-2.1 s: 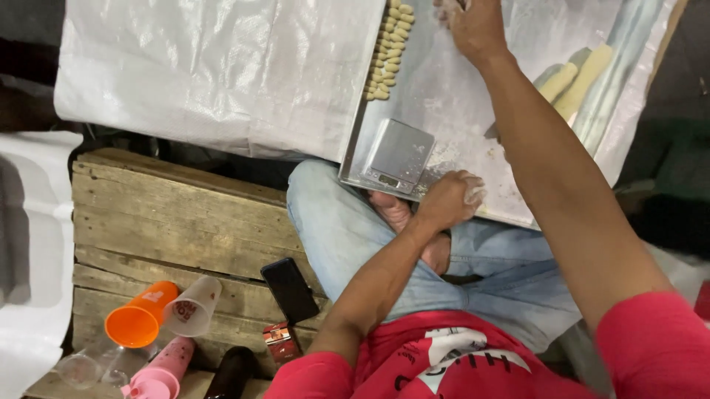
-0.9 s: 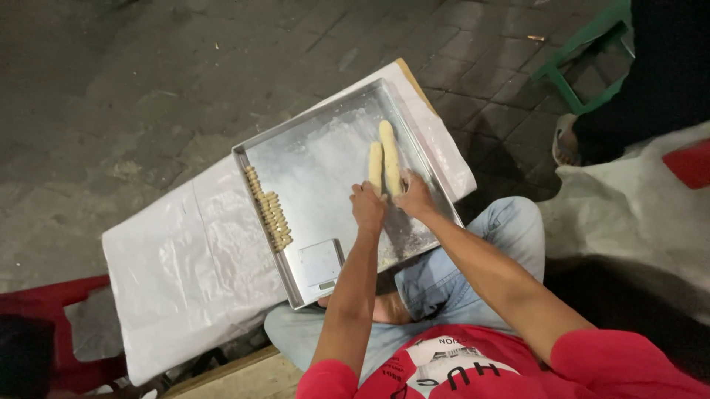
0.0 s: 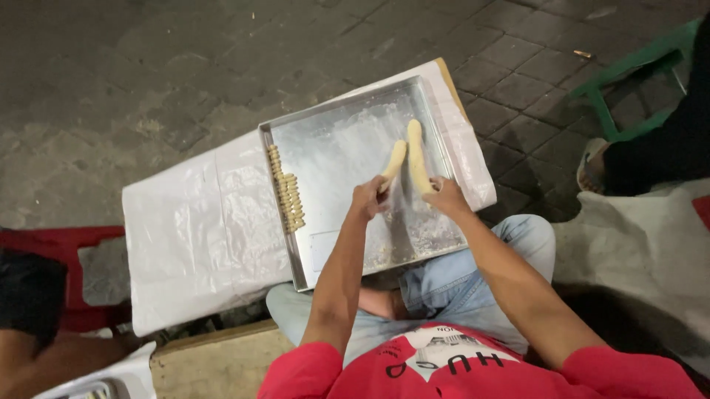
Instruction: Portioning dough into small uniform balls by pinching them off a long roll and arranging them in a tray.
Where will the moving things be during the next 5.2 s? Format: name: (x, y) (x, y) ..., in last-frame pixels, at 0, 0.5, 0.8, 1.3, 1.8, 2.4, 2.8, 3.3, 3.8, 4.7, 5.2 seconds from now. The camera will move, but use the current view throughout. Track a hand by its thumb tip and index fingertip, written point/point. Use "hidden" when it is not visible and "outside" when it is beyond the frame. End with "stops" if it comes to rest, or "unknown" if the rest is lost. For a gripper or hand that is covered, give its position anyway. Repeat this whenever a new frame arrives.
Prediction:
shorter dough roll: (392, 167) (361, 182) (363, 206) (358, 189) (361, 198) (366, 210) (363, 188) (359, 169) (372, 214) (365, 177) (372, 212)
left hand: (391, 191)/(386, 181) (392, 210)/(387, 208) (405, 243)/(395, 227) (389, 173)/(373, 154) unknown
right hand: (419, 195)/(429, 179) (443, 191)/(452, 174) (444, 193)/(457, 181) (439, 189)/(454, 174) (436, 185)/(452, 168) (440, 193)/(456, 174) (441, 189)/(454, 171) (443, 190)/(454, 170) (445, 191)/(459, 171) (448, 189)/(461, 170) (444, 194)/(455, 173)

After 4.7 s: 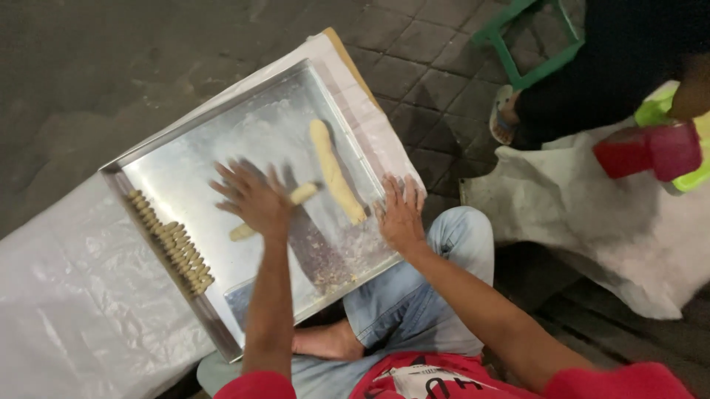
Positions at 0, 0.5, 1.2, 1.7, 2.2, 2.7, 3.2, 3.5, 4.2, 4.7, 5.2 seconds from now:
shorter dough roll: (274, 212) (295, 250) (278, 219) (279, 228) (275, 224) (281, 223) (281, 229) (292, 241) (283, 227) (293, 242) (292, 244)
left hand: (273, 166)/(231, 160) (328, 247)/(283, 233) (277, 187)/(229, 188) (285, 194)/(230, 197) (266, 188)/(218, 197) (281, 192)/(227, 186) (281, 205)/(234, 203) (296, 229)/(248, 226) (286, 199)/(239, 194) (302, 227)/(259, 218) (301, 228)/(255, 220)

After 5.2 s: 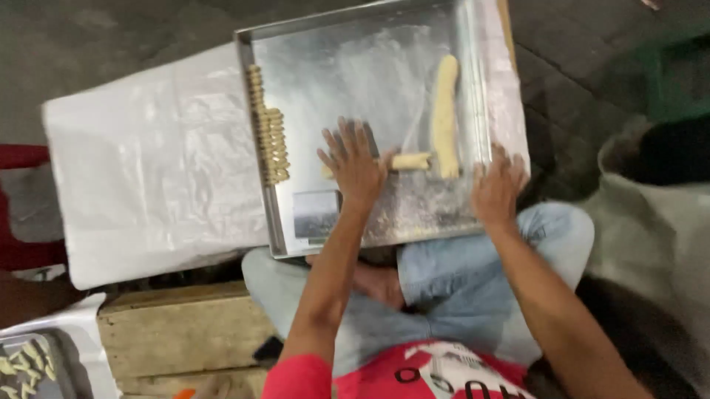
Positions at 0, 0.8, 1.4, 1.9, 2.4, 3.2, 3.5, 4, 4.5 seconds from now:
shorter dough roll: (377, 165) (381, 165) (375, 180) stops
small pinched dough piece: hidden hidden hidden (422, 203) (336, 210) hidden hidden hidden (385, 222)
left hand: (393, 152)/(358, 123) (405, 177)/(401, 161) (418, 201)/(423, 195) (412, 208)/(412, 187) (337, 220)/(332, 207) (374, 220)/(378, 215) (372, 218)/(375, 218) (377, 222)/(375, 219) (383, 223)/(380, 213)
right hand: (477, 166)/(495, 144) (433, 193)/(442, 171) (425, 201)/(432, 200) (431, 205)/(436, 203) (400, 211)/(398, 205) (401, 212)/(400, 209) (401, 215)/(399, 211) (394, 220)/(393, 212) (390, 218)/(392, 212)

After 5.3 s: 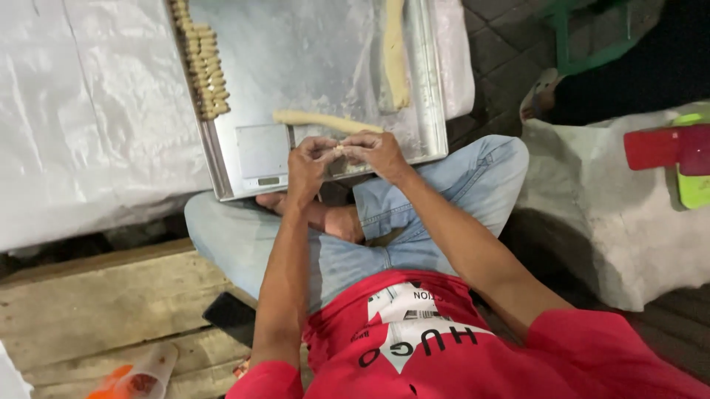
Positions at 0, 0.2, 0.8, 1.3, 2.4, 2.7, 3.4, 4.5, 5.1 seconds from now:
small pinched dough piece: (339, 146) (342, 147) (339, 144) (342, 147) (342, 147) (342, 148) (346, 149) (345, 149) (354, 138)
left hand: (338, 150)/(333, 142) (342, 148)/(338, 145) (336, 146)/(334, 138) (344, 153)/(340, 140) (334, 147)/(332, 141) (337, 146)/(339, 145) (344, 152)/(342, 142) (341, 147)/(343, 156) (331, 138)/(336, 150)

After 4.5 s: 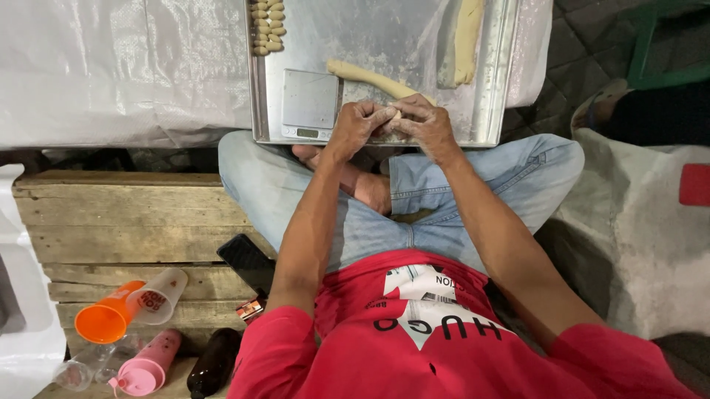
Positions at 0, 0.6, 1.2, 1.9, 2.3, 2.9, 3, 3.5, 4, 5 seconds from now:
small pinched dough piece: (396, 113) (407, 105) (406, 107) (409, 107) (407, 105) (405, 108) hidden hidden hidden (412, 101)
left hand: (393, 110)/(392, 120) (386, 98)/(386, 113) (385, 100)/(385, 112) (385, 98)/(386, 110) (384, 99)/(385, 112) (385, 100)/(386, 109) (383, 101)/(384, 106) (385, 104)/(383, 107) (395, 101)/(390, 109) (396, 103)/(394, 111)
right hand: (389, 121)/(395, 102) (403, 107)/(403, 103) (407, 107)/(403, 96) (405, 106)/(401, 105) (405, 107)/(405, 92) (403, 107)/(402, 104) (402, 104)/(401, 100) (397, 107)/(396, 109) (399, 104)/(398, 102) (408, 103)/(403, 91)

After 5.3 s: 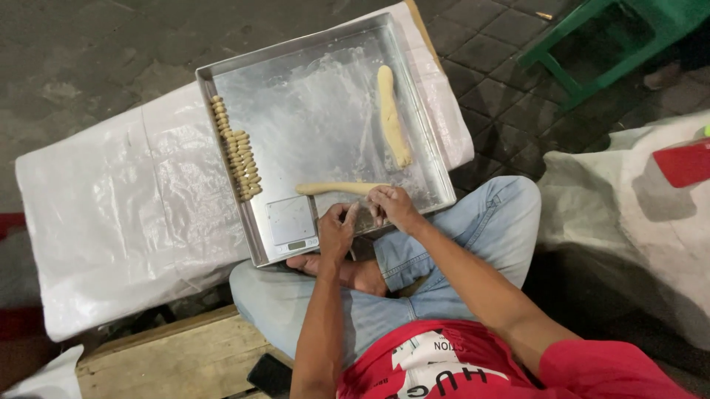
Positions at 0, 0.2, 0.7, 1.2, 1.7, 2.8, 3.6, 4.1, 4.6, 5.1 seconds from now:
small pinched dough piece: hidden hidden hidden hidden hidden hidden hidden (371, 188) (297, 147) hidden
right hand: (371, 192)/(366, 197) (368, 193)/(363, 194) (364, 196)/(363, 199) (368, 195)/(363, 185) (373, 190)/(369, 192) (372, 191)/(368, 189) (376, 191)/(379, 187) (374, 190)/(371, 182) (295, 152)/(298, 146) unknown

